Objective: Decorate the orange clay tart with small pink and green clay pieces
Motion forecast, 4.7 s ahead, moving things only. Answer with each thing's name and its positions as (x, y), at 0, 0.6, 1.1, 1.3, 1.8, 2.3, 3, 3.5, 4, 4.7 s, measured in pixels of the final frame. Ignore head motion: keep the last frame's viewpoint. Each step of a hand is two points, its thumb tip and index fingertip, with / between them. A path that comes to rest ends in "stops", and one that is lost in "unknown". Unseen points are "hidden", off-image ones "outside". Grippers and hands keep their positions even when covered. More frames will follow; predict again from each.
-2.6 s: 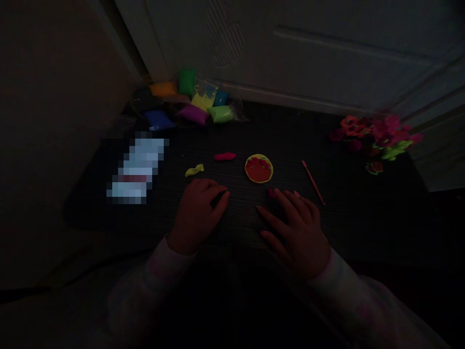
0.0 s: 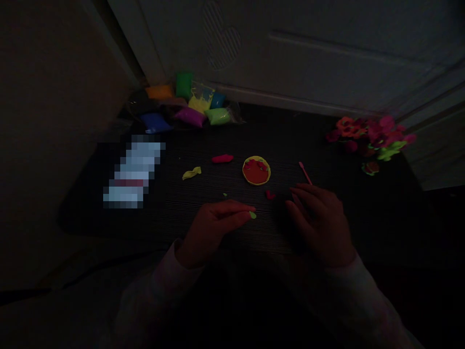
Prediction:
small pink clay petals: (270, 195) (271, 196) (282, 229) (280, 232) (274, 233) (264, 235) (263, 239) (267, 251) (257, 251) (256, 240)
larger green clay leaf: (253, 215) (250, 213) (262, 227) (262, 227) (257, 226) (253, 226) (248, 231) (258, 261) (244, 237) (248, 233)
left hand: (249, 215)/(256, 210) (249, 214)/(253, 208) (262, 232)/(260, 220) (260, 231)/(257, 221) (258, 230)/(252, 218) (254, 231)/(246, 216) (247, 237)/(240, 229) (254, 263)/(251, 265) (244, 241)/(242, 229) (245, 229)/(253, 228)
right hand: (288, 204)/(288, 193) (274, 204)/(273, 199) (285, 239)/(285, 230) (283, 244)/(281, 234) (276, 243)/(276, 234) (267, 243)/(267, 236) (267, 247)/(268, 239) (267, 258)/(264, 236) (258, 261)/(253, 243) (256, 253)/(251, 238)

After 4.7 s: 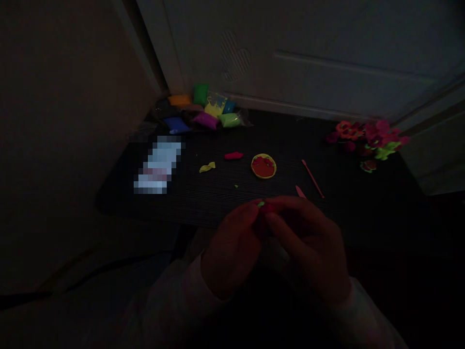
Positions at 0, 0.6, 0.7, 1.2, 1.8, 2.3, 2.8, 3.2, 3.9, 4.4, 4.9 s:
small pink clay petals: (267, 208) (268, 205) (267, 205) (267, 205) (267, 203) (270, 198) (268, 192) (264, 193) (265, 197) stops
larger green clay leaf: (261, 205) (262, 202) (262, 202) (260, 202) (259, 201) (263, 197) (262, 190) (260, 192) (261, 195) stops
tiny green clay piece: (236, 186) (236, 186) (236, 186) (236, 186) (236, 186) (236, 186) (236, 186) (237, 187) (257, 200) hidden hidden
left hand: (258, 203)/(264, 201) (258, 207)/(265, 203) (258, 206)/(264, 202) (258, 206)/(260, 204) (261, 207)/(256, 204) (262, 204)/(262, 197) (239, 190)/(242, 180) (236, 187)/(241, 187) (255, 204)/(259, 202) (263, 218)/(267, 209) (246, 205)/(249, 203)
right hand: (267, 220)/(264, 206) (268, 215)/(266, 204) (266, 215)/(264, 204) (267, 215)/(264, 204) (266, 214)/(263, 202) (271, 207)/(267, 198) (269, 198)/(266, 189) (266, 198)/(261, 195) (271, 210)/(267, 197) (279, 213)/(274, 210) (278, 224)/(277, 207)

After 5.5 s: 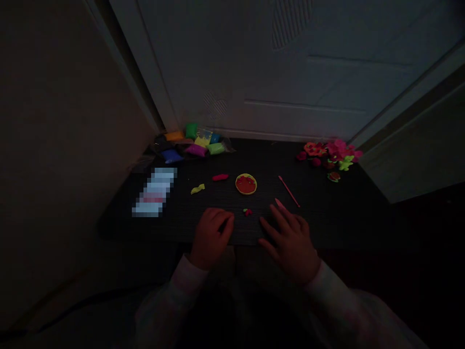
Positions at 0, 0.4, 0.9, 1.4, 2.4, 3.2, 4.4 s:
right hand: (260, 238)/(260, 220) (270, 224)/(265, 216) (268, 219)/(264, 217) (270, 222)/(266, 210) (266, 229)/(266, 214) (268, 230)/(267, 213) (270, 226)/(268, 212)

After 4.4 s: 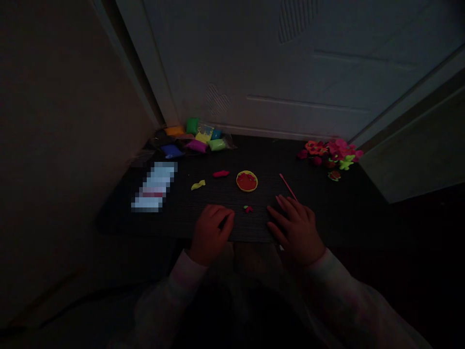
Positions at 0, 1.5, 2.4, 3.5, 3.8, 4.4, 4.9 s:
left hand: (233, 215)/(235, 215) (233, 215)/(236, 215) (258, 223)/(260, 217) (260, 227)/(259, 226) (259, 228)/(257, 227) (257, 226)/(261, 228) (251, 227)/(257, 225)
right hand: (270, 223)/(268, 209) (272, 225)/(269, 211) (273, 236)/(259, 220) (268, 234)/(265, 230) (264, 236)/(259, 226) (265, 234)/(259, 227) (269, 232)/(269, 231)

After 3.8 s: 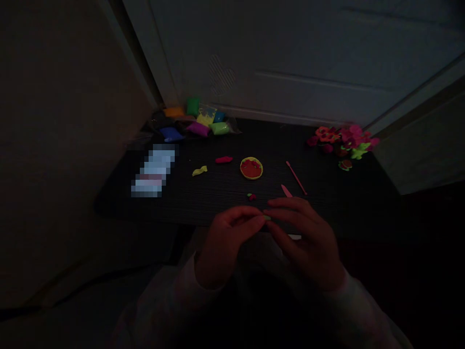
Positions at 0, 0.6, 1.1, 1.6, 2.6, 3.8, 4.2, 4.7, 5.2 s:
tiny green clay piece: (267, 218) (266, 214) hidden hidden hidden (276, 204) (268, 202) hidden hidden
left hand: (265, 217)/(263, 216) (262, 214)/(266, 217) (256, 215)/(262, 214) (227, 195)/(230, 196) (227, 202)/(225, 199) (230, 196)/(228, 196) (231, 190)/(229, 196) (230, 190)/(227, 201) (228, 190)/(227, 201)
right hand: (270, 225)/(266, 214) (271, 223)/(265, 215) (274, 221)/(274, 220) (288, 211)/(282, 202) (287, 210)/(281, 213) (277, 208)/(271, 205) (268, 205)/(264, 203) (273, 214)/(268, 200) (271, 219)/(268, 201)

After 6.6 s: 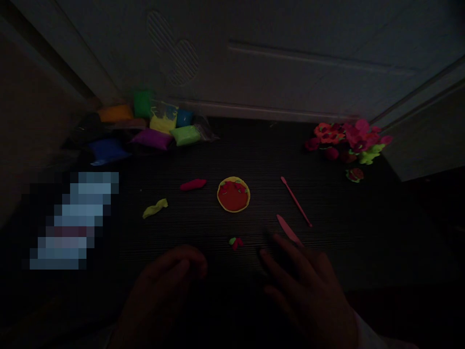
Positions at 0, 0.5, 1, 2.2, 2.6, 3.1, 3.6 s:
tiny green clay piece: hidden hidden hidden (254, 258) (264, 244) (262, 248) (261, 252)

